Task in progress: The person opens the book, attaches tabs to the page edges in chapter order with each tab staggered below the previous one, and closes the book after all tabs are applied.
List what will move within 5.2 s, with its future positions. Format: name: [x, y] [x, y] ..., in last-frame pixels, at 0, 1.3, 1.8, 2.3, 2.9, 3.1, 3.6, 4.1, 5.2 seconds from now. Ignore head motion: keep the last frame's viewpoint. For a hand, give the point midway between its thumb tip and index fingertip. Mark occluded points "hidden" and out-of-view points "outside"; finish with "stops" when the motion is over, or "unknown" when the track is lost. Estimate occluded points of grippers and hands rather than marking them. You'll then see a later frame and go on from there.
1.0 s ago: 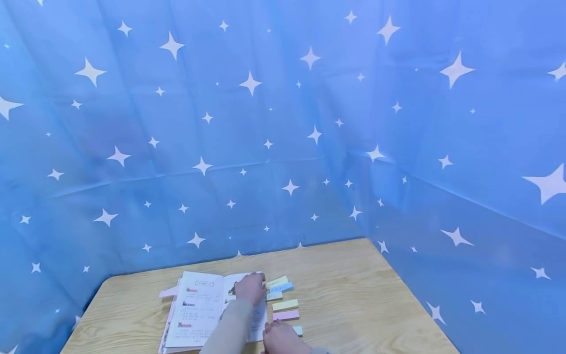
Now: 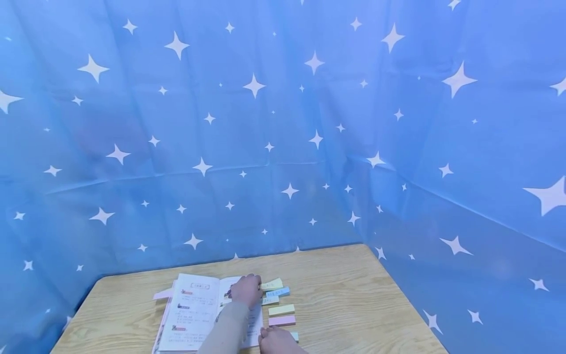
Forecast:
yellow sticky tab pad: [272, 284] [265, 295] [278, 295] [280, 281] [274, 281] [273, 280] [275, 280] [278, 280] [276, 284]
left hand: [267, 290] [261, 299] [274, 298] [275, 287] [270, 291] [270, 291] [277, 286] [283, 288] [272, 290]

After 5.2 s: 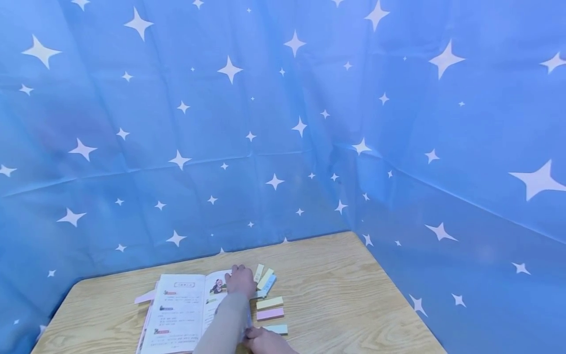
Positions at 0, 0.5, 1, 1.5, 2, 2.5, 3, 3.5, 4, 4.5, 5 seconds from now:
left hand: [260, 284] [259, 284] [262, 278] [265, 280] [266, 282] [265, 282] [263, 280] [246, 301] [236, 322] [238, 331] [237, 326]
right hand: [248, 352] [249, 352] [249, 351] [252, 350] [252, 352] outside outside [257, 353] [255, 353] [252, 351] [254, 321]

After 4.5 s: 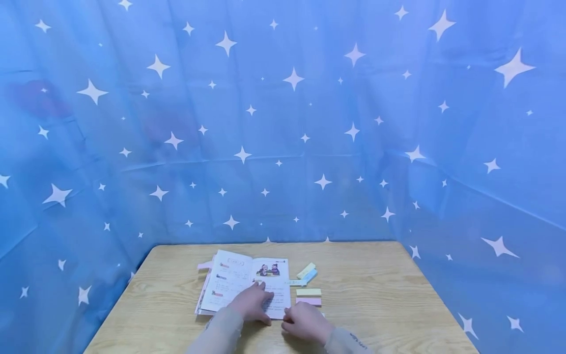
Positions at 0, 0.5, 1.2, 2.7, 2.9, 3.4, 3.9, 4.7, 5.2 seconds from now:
left hand: [280, 311] [279, 306] [276, 296] [276, 266] [275, 263] [264, 262] [255, 277] [253, 288] [250, 284]
right hand: [292, 329] [295, 303] [290, 321] [290, 325] stops

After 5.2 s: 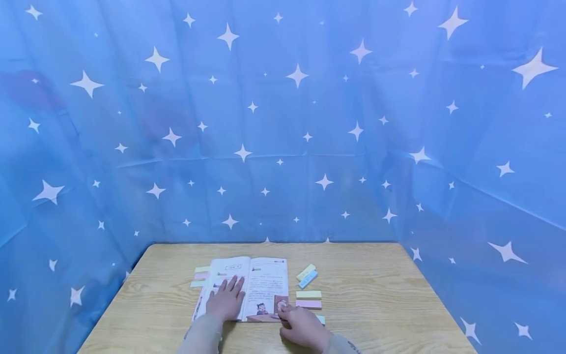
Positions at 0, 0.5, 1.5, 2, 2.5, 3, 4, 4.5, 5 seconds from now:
left hand: [250, 286] [247, 284] [237, 284] [237, 286] stops
right hand: [289, 329] [289, 328] [267, 323] [247, 312] [245, 302] [246, 293] [247, 280] [250, 273] [251, 277]

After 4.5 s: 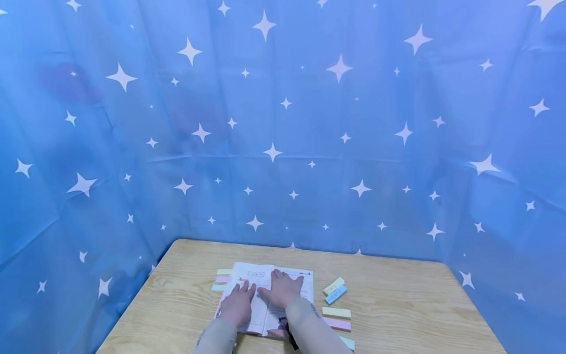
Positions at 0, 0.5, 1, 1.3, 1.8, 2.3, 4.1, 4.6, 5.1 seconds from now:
left hand: [257, 297] [257, 296] [259, 293] [258, 294] [259, 296] [293, 290] [326, 294] [329, 294] [326, 287]
right hand: [273, 281] [274, 285] [271, 301] [268, 314] [277, 338] outside unknown

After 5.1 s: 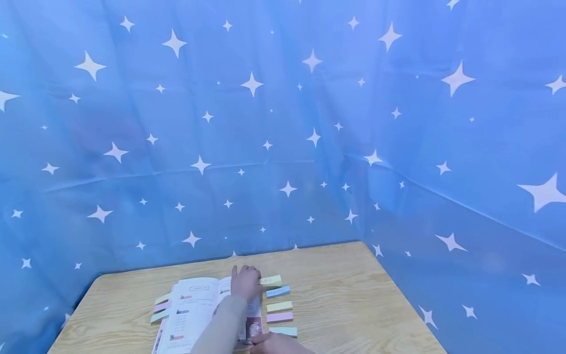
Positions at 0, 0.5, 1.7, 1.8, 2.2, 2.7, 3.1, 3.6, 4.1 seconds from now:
yellow sticky tab pad: [271, 280] [263, 270] [259, 266] [259, 266] [257, 266] [253, 271] [275, 310] [281, 342] [282, 340]
single yellow sticky tab with writing: hidden hidden [260, 266] [260, 266] [260, 266] [273, 262] [277, 267] [278, 272] [273, 287]
left hand: [267, 284] [259, 274] [257, 268] [258, 268] [254, 269] [250, 274] [269, 316] [276, 347] [277, 345]

